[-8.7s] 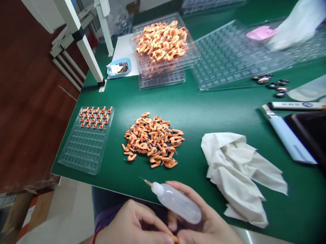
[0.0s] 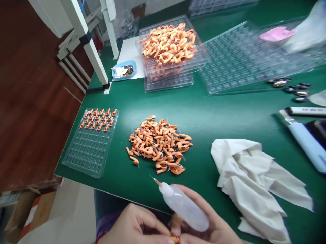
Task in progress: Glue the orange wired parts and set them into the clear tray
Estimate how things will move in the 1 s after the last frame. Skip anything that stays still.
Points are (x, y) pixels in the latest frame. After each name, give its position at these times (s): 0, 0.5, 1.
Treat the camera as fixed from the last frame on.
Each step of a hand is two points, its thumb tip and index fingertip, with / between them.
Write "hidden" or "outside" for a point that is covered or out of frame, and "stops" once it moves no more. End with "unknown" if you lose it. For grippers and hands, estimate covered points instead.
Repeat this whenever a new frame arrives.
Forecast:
left hand: (181, 243)/outside outside outside

